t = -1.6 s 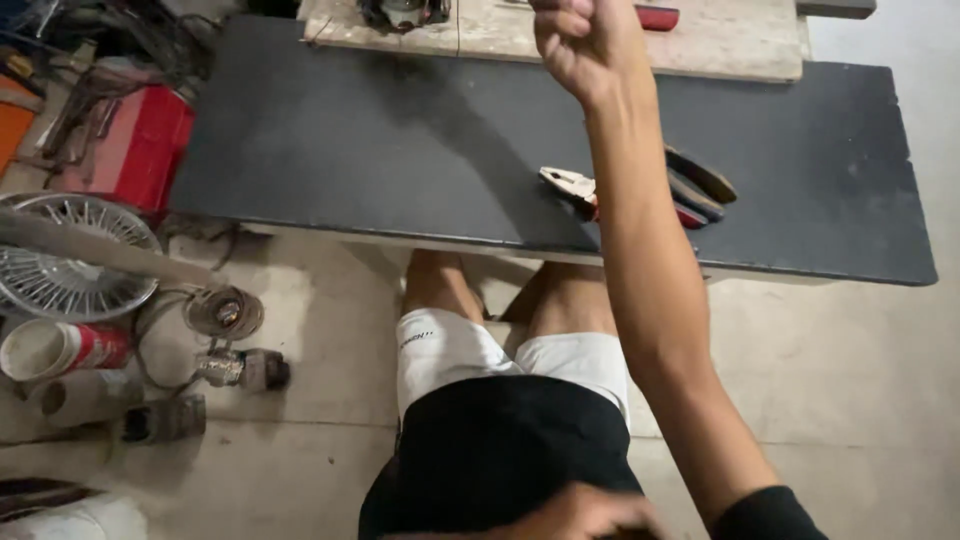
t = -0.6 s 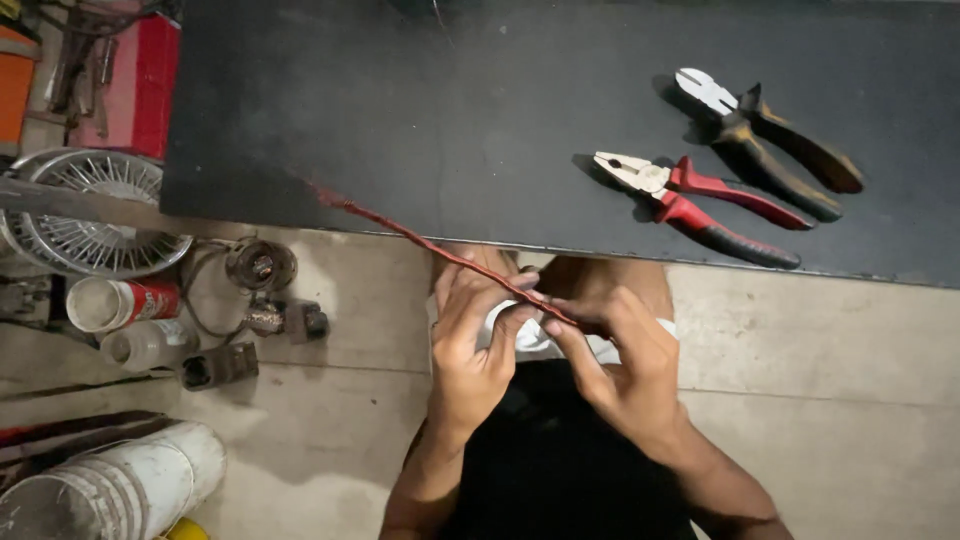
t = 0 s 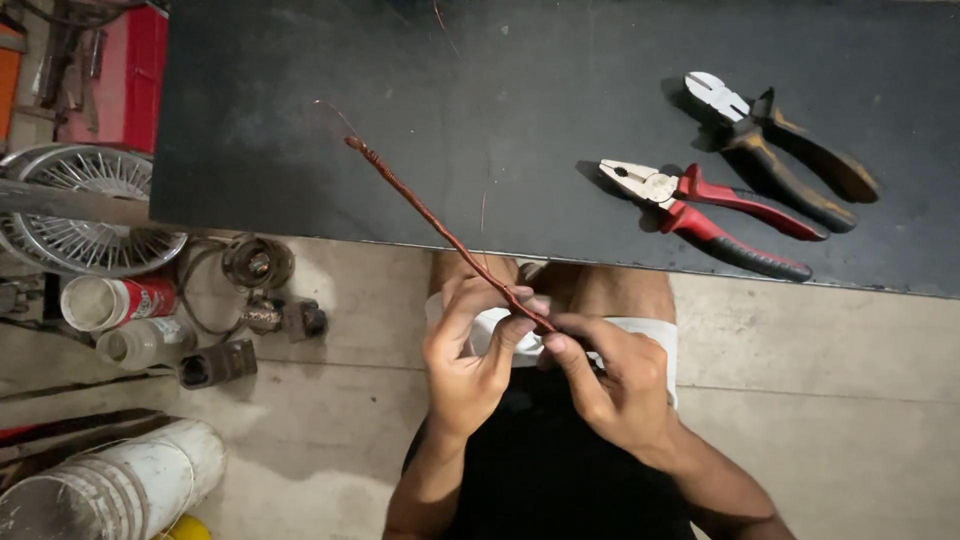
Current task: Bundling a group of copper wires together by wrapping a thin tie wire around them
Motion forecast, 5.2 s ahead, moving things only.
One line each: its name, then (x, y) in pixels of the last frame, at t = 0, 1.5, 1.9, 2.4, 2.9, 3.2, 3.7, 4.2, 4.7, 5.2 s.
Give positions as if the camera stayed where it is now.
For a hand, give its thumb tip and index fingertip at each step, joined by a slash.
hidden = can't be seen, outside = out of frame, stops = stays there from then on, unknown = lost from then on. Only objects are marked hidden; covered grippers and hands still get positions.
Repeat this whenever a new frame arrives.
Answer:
twisted copper wire bundle: (468, 258) (478, 318) (456, 295) (470, 276) (467, 276) (493, 247) (477, 239) (470, 234) (453, 270) (487, 287)
left hand: (535, 315)/(528, 297) (554, 331)/(537, 314) (542, 329)/(557, 320) (544, 326)/(552, 324) (535, 305)/(544, 302) (534, 303)/(547, 310) (529, 291)/(537, 294) (527, 301)/(534, 293) (512, 349)/(516, 325) (502, 332)/(501, 316)
right hand: (553, 342)/(548, 323) (560, 329)/(552, 316) (557, 344)/(545, 326) (566, 329)/(551, 358) (545, 323)/(533, 306) (556, 318)/(551, 357) (546, 315)/(527, 312) (551, 321)/(524, 320) (525, 357)/(512, 326) (520, 343)/(493, 310)

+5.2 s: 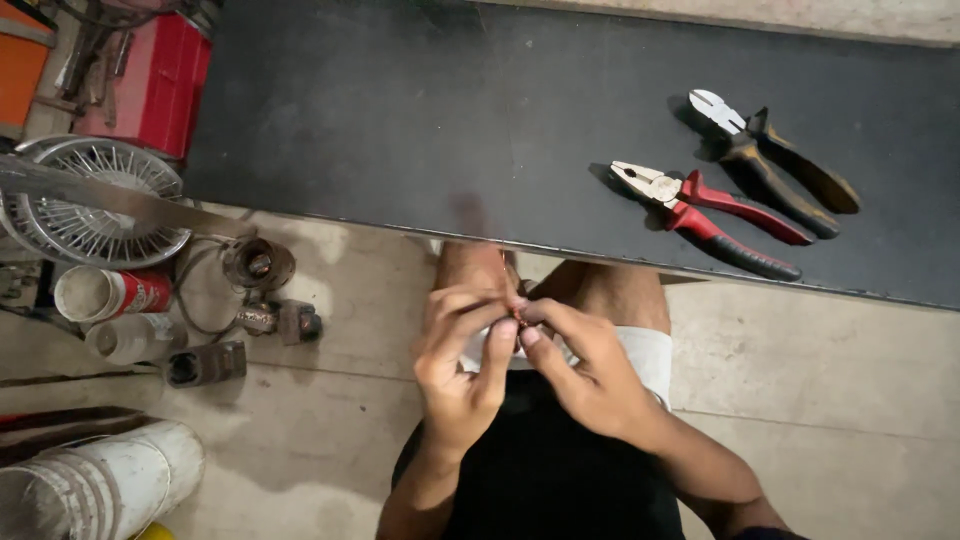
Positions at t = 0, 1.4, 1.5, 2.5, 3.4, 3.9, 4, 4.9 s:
twisted copper wire bundle: (502, 285) (485, 311) (478, 320) (435, 310) (436, 271) (472, 318) (482, 331) (557, 428)
thin copper tie wire: hidden (512, 216) (511, 206) hidden (494, 62) (583, 325) (602, 334) (544, 375)
left hand: (516, 326)/(516, 310) (531, 337)/(527, 318) (531, 337)/(529, 318) (493, 332)/(491, 317) (496, 289)/(497, 274) (592, 437)/(615, 439) (599, 414)/(610, 431) (643, 500)/(632, 499)
right hand: (530, 340)/(506, 309) (547, 340)/(530, 316) (560, 345)/(540, 320) (507, 24)/outside (473, 12)/outside (481, 231)/(445, 213) (493, 284)/(477, 267) (645, 495)/(659, 477)

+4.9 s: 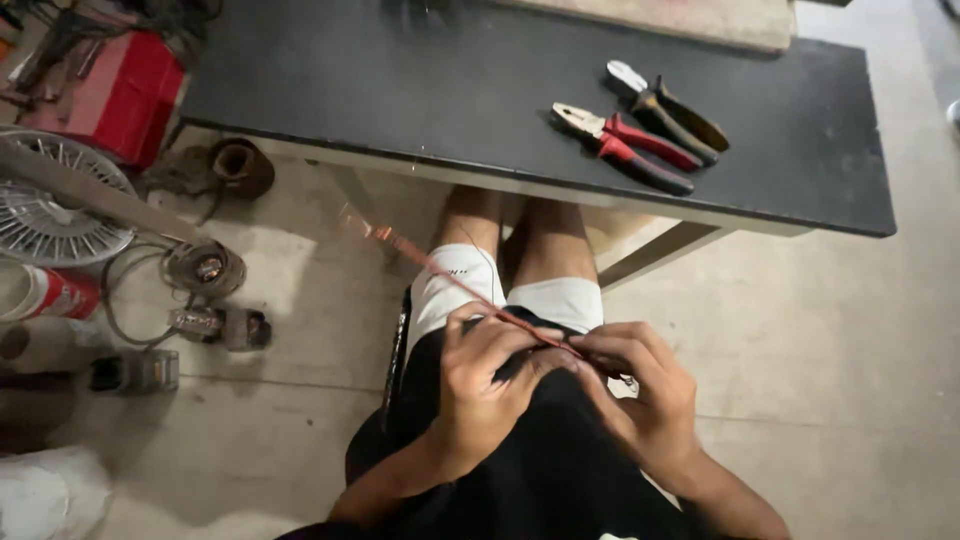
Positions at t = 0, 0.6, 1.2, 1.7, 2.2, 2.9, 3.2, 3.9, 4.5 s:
twisted copper wire bundle: (492, 307) (483, 328) (472, 317) (495, 309) (489, 321) (481, 319) (502, 306) (497, 290) (504, 308)
thin copper tie wire: (477, 247) (498, 282) (474, 267) (483, 262) (483, 264) (483, 267) (479, 269) (472, 273) hidden
left hand: (566, 352)/(555, 344) (552, 374)/(553, 373) (546, 353)/(541, 355) (551, 352)/(551, 354) (552, 366)/(552, 371) (540, 348)/(542, 349) (539, 350)/(537, 362) (539, 340)/(538, 342) (540, 349)/(536, 357)
right hand: (572, 370)/(580, 343) (567, 393)/(561, 381) (552, 379)/(551, 356) (561, 368)/(553, 352) (568, 374)/(570, 412) (552, 365)/(544, 354) (556, 374)/(536, 387) (540, 356)/(539, 341) (553, 361)/(536, 382)

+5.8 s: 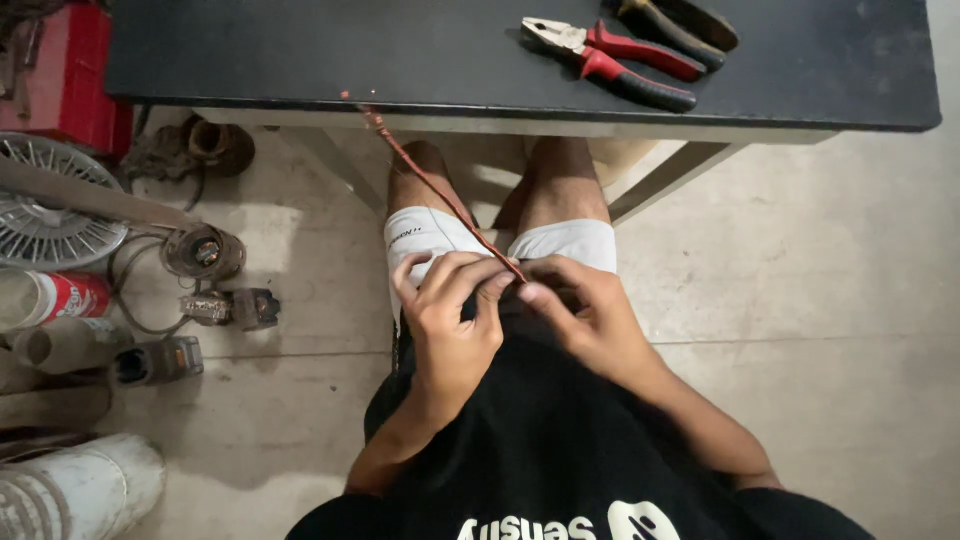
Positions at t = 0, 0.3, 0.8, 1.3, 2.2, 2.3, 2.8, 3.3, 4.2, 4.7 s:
twisted copper wire bundle: (480, 239) (473, 247) (507, 247) (499, 229) (479, 240) (478, 238) (483, 235) (486, 235) (452, 293) (450, 287)
thin copper tie wire: (435, 219) (437, 210) (449, 186) (423, 207) (434, 220) (431, 218) (444, 208) (455, 207) (464, 190) (455, 190)
left hand: (518, 268)/(517, 269) (519, 271)/(520, 274) (532, 299)/(524, 309) (512, 264)/(511, 269) (508, 262)/(506, 270) (509, 259)/(506, 266) (517, 268)/(514, 278) (518, 276)/(514, 274) (523, 308)/(515, 301) (524, 299)/(523, 282)
right hand: (522, 289)/(513, 271) (522, 286)/(519, 269) (547, 323)/(556, 347) (510, 296)/(520, 268) (532, 276)/(514, 271) (516, 285)/(516, 256) (529, 289)/(517, 279) (531, 277)/(535, 308) (547, 309)/(540, 296) (546, 303)/(538, 281)

